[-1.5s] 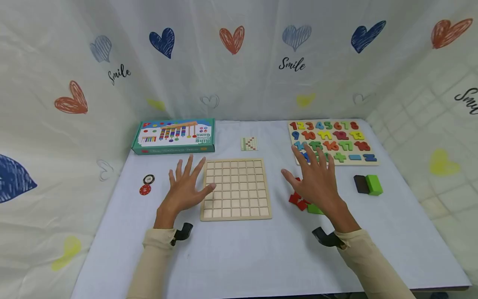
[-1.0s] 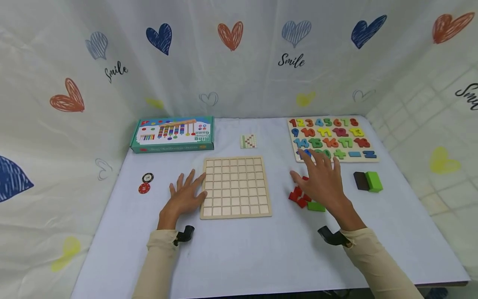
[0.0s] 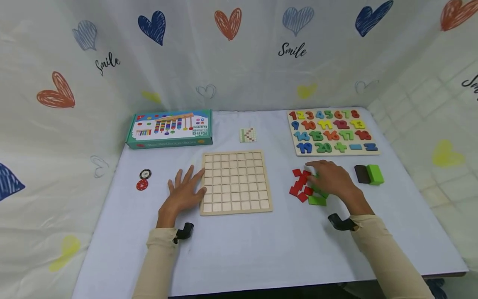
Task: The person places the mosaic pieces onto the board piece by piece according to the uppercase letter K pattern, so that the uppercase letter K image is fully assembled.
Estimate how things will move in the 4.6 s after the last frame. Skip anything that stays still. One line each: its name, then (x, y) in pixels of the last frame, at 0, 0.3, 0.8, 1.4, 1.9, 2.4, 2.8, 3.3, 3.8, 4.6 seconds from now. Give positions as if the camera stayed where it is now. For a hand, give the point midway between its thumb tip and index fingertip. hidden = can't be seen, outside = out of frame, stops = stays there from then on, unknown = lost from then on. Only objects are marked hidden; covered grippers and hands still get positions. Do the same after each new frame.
green square mosaic tile: hidden (323, 177) (323, 177) (287, 161) (247, 158) (219, 155) (215, 159) stops
right hand: (315, 175) (328, 181) (332, 180) (294, 161) (253, 158) (225, 156) (222, 156) (223, 156) (237, 152) (304, 162)

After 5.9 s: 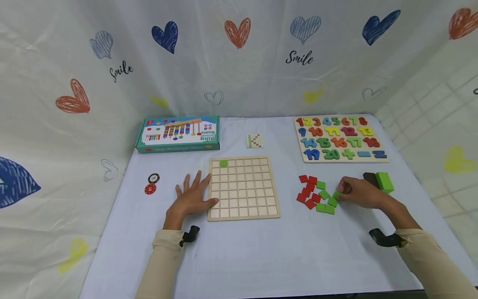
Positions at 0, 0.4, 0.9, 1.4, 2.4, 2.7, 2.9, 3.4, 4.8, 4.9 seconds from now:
green square mosaic tile: (337, 195) (333, 187) (298, 169) (239, 162) (223, 170) stops
right hand: (346, 197) (341, 189) (307, 170) (247, 163) (229, 169) (229, 170) (230, 168) (261, 165) (327, 185) (327, 185)

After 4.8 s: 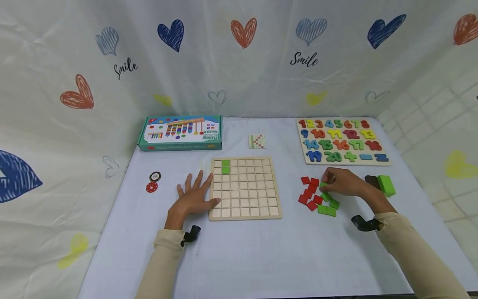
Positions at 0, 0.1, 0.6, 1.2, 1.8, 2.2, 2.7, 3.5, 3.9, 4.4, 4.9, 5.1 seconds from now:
green square mosaic tile: (323, 186) (323, 186) (318, 176) (247, 172) (226, 176) stops
green square mosaic tile: (326, 197) (326, 197) (326, 197) (326, 197) (326, 197) (326, 197) (326, 197) (326, 197) (326, 197) (329, 196) (332, 194) (327, 187)
right hand: (329, 187) (329, 187) (324, 177) (253, 172) (231, 175) (231, 176) (248, 174) (334, 190) (332, 198) (333, 199) (336, 196) (334, 188)

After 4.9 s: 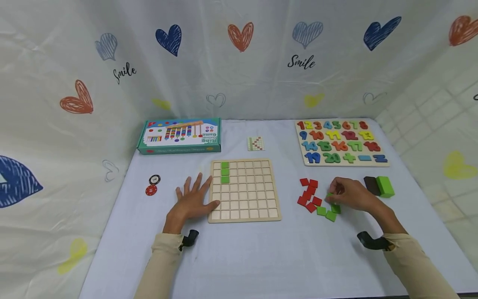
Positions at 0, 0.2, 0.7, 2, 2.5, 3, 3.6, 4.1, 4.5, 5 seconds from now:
green square mosaic tile: (330, 195) (325, 188) (277, 179) (224, 188) stops
right hand: (335, 197) (332, 189) (283, 180) (229, 188) (229, 190) (240, 191) (311, 190) (342, 207) stops

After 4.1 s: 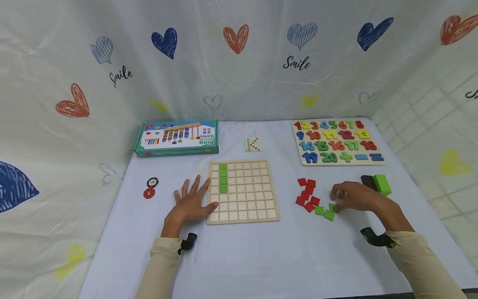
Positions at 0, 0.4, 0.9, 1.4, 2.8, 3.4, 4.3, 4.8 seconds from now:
green square mosaic tile: (333, 208) (333, 207) (334, 206) (334, 203) (224, 191) stops
right hand: (340, 206) (340, 209) (341, 209) (342, 205) (231, 189) (230, 192) (251, 185) (296, 182)

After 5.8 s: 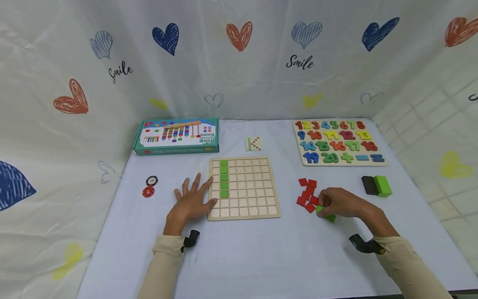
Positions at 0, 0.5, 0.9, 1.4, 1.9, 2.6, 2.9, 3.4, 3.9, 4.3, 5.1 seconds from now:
green square mosaic tile: (319, 209) (321, 209) (313, 199) (269, 188) (226, 199) (223, 203) stops
right hand: (326, 213) (327, 212) (319, 200) (277, 189) (234, 198) (231, 204) (231, 204) (238, 199) (274, 196) (313, 206) (339, 216)

